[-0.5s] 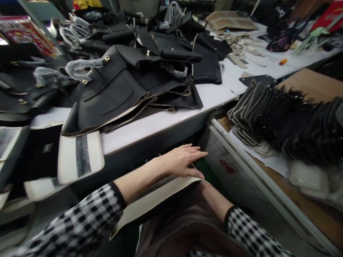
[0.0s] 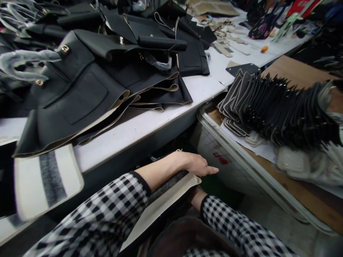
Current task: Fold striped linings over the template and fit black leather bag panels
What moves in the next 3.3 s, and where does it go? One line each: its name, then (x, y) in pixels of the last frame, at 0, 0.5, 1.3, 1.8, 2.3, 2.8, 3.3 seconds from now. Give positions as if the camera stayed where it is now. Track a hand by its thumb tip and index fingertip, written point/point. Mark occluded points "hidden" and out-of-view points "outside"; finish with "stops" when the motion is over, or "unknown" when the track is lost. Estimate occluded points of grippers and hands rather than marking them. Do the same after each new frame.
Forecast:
yellow forked scraper tool: hidden hidden (210, 195) (207, 196) (204, 193) (203, 192) (195, 193)
black leather bag with striped base panel: (161, 197) (158, 194) (158, 192) (157, 190) (156, 189) (157, 188) (155, 191)
left hand: (220, 173)/(206, 180) (215, 182)/(202, 179) (196, 180)/(206, 170) (194, 177)/(204, 172) (194, 176)/(202, 174) (193, 177)/(202, 179) (198, 175)/(202, 172)

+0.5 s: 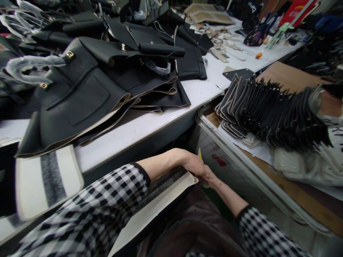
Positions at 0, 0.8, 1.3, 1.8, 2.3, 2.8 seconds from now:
yellow forked scraper tool: hidden (207, 195) (204, 195) (201, 192) (201, 192) (193, 193)
left hand: (212, 181)/(199, 179) (193, 179)/(203, 171) (192, 177)/(202, 172) (191, 176)/(200, 174) (191, 177)/(199, 179) (195, 175)/(199, 172)

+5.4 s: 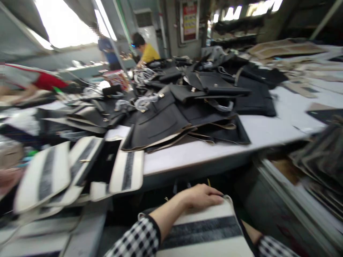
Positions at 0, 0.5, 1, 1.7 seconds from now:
yellow forked scraper tool: hidden hidden (246, 204) (236, 195)

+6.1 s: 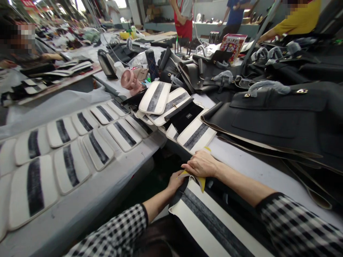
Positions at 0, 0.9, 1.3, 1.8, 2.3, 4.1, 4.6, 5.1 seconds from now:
yellow forked scraper tool: (200, 171) (202, 175) (204, 182) (211, 193) (216, 198) (164, 228) (163, 227) (167, 230)
black leather bag with striped base panel: (217, 226) (219, 230) (223, 236) (224, 234) (231, 244) (232, 243) (232, 243) (236, 247)
left hand: (185, 166)/(189, 171) (192, 182)/(189, 186) (193, 183)/(188, 190) (196, 178)/(200, 178) (200, 184)/(201, 179) unknown
right hand: (183, 165)/(195, 168) (185, 168)/(196, 172) (188, 171)/(199, 179) (197, 175)/(206, 185) (204, 180)/(213, 191) (164, 212)/(159, 211) (165, 212)/(160, 210) unknown

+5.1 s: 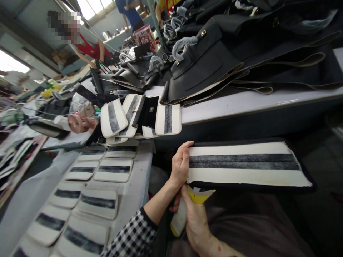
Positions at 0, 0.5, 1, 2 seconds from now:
yellow forked scraper tool: (193, 199) (197, 198) (202, 194) (268, 161)
black leather bag with striped base panel: (244, 163) (244, 163) (246, 163) (229, 163)
left hand: (186, 149)/(193, 143) (187, 148)/(193, 143) (191, 146)/(196, 142) (193, 174)/(184, 149)

